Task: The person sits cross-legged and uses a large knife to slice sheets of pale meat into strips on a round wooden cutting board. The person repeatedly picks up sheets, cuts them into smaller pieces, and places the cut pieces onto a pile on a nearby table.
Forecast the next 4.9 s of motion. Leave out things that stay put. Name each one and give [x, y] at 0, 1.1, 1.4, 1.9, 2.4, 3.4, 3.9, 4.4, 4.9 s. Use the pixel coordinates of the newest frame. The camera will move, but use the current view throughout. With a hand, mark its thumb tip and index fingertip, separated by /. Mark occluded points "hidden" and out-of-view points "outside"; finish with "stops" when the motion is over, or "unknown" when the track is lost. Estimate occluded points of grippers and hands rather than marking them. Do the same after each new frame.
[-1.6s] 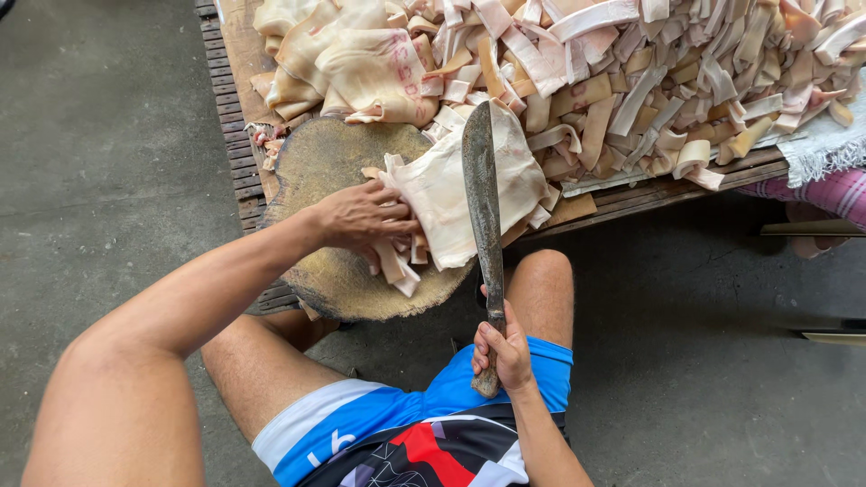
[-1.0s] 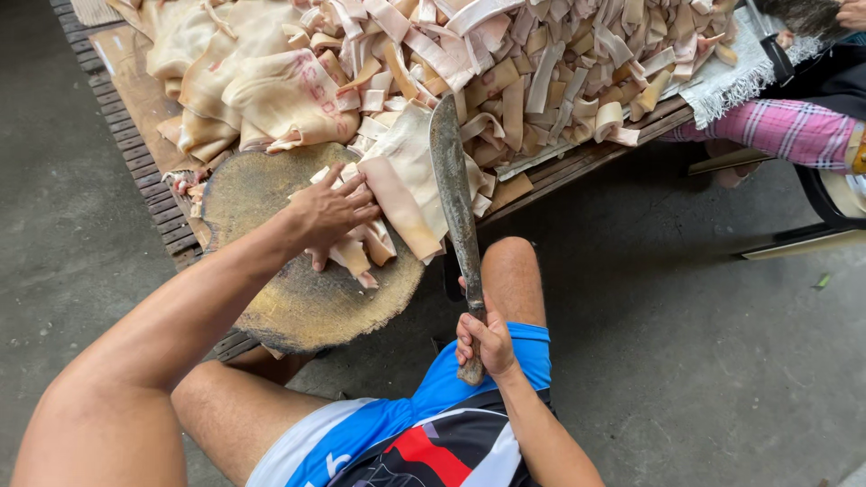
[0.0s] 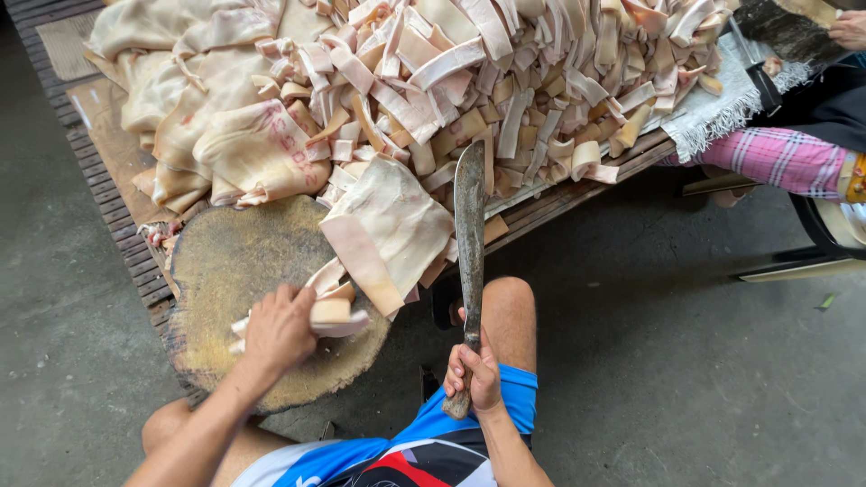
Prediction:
large knife: [471, 268] [473, 268] [466, 269] [424, 283] [305, 290] [319, 281] [341, 266] [347, 312] [329, 318]
pale meat sheet: [387, 233] [387, 233] [392, 233] [337, 284] [322, 302] [278, 341] [300, 330] [316, 351] [309, 346]
left hand: [301, 324]/[302, 297] [413, 70]/[387, 56] [362, 234]/[334, 215] [272, 312]/[240, 291] [254, 335]/[244, 332] [225, 362]/[217, 353] [262, 307]/[250, 312] [283, 369]/[280, 355] [273, 366]/[266, 350]
right hand: [461, 348]/[462, 310] [471, 339]/[468, 306] [466, 339]/[461, 306] [455, 369]/[452, 329] [399, 376]/[381, 337] [407, 384]/[393, 349] [405, 329]/[393, 298] [412, 381]/[402, 344] [390, 387]/[378, 350]

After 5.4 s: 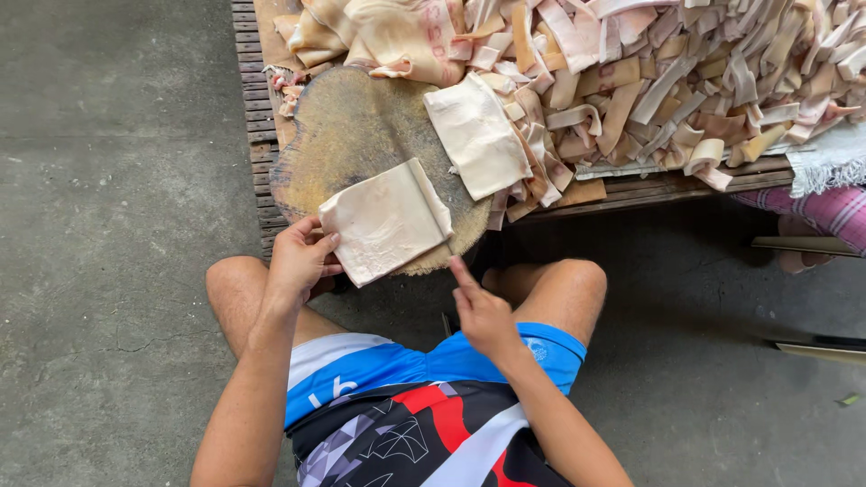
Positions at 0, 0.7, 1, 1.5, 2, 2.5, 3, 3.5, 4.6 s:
large knife: [428, 200] [408, 215] [469, 168] [451, 188] [414, 175] [484, 178] [433, 166] [387, 213] [534, 237]
pale meat sheet: [384, 222] [372, 228] [357, 206] [391, 223] [392, 224] [383, 226] [378, 224] [371, 232] hidden
small rectangular meat sheet: [476, 137] [476, 137] [476, 137] [476, 137] [476, 137] [476, 137] [476, 137] [476, 137] [398, 84]
left hand: [336, 233]/[336, 220] [342, 227]/[342, 217] [334, 228]/[322, 222] [357, 233]/[351, 232] [364, 250]/[365, 255] [366, 248]/[368, 253] [368, 248]/[369, 253] [368, 240]/[371, 240] [373, 124]/[376, 133]
right hand: [463, 294]/[468, 258] [446, 296]/[447, 260] [485, 264]/[493, 227] [471, 280]/[476, 245] [455, 305]/[460, 268] [480, 317]/[503, 279] [468, 308]/[478, 260] [440, 305]/[442, 265] [541, 315]/[543, 283]

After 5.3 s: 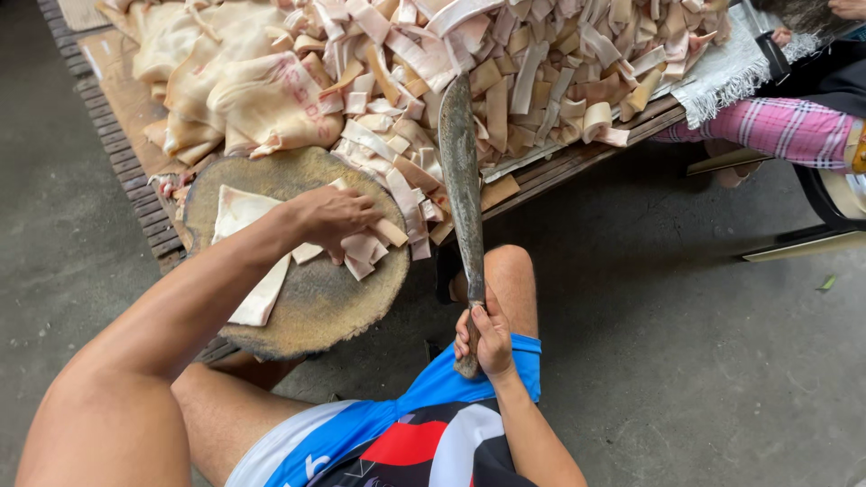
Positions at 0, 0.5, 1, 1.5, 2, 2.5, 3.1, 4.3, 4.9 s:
large knife: [467, 223] [492, 220] [451, 227] [413, 258] [404, 259] [380, 211] [340, 208] [327, 236] [317, 232]
small rectangular meat sheet: [249, 254] [249, 254] [249, 254] [256, 242] [297, 257] [305, 289] [296, 294] [288, 300] [285, 301]
bunch of pale meat strips: [359, 239] [410, 179] hidden hidden hidden hidden hidden hidden hidden
left hand: [335, 264]/[381, 213] [434, 167]/[424, 151] [262, 95]/[240, 90] [259, 285]/[224, 282] [253, 267]/[251, 247] [251, 320]/[252, 310] [251, 318]/[251, 309] [248, 313]/[248, 304] [255, 309]/[256, 304]
right hand: [478, 309]/[477, 276] [490, 296]/[489, 268] [479, 307]/[474, 274] [449, 306]/[435, 299] [436, 316]/[436, 281] [421, 368]/[423, 333] [407, 335]/[404, 296] [393, 367]/[386, 336] [382, 370]/[374, 339]

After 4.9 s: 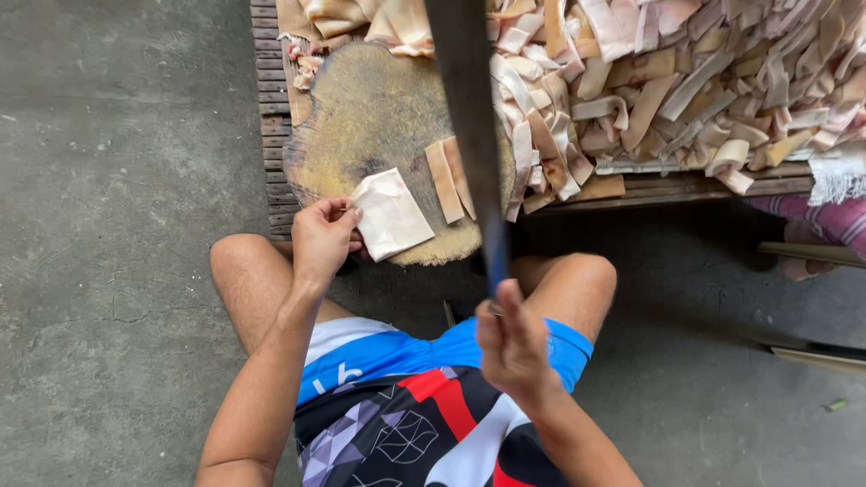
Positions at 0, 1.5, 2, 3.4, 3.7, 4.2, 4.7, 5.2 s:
large knife: [479, 156] [539, 212] [662, 171] [521, 223] [528, 242] [542, 244] [590, 266] [505, 193]
bunch of pale meat strips: [451, 179] [462, 189] [659, 100] hidden hidden hidden hidden hidden
long meat sheet with red stamp: [403, 24] [403, 24] [403, 24] [431, 123] [424, 125] outside outside [437, 198]
left hand: [357, 210]/[357, 206] [413, 206]/[444, 190] [606, 136]/[599, 130] [445, 182]/[425, 143] [462, 145]/[424, 91] outside outside [310, 221]/[326, 193]
right hand: [476, 310]/[495, 276] [527, 300]/[552, 261] [600, 281]/[635, 250] [512, 307]/[520, 275] [522, 311]/[519, 283] [531, 311]/[519, 283] [561, 331]/[559, 301] [511, 290]/[540, 252]

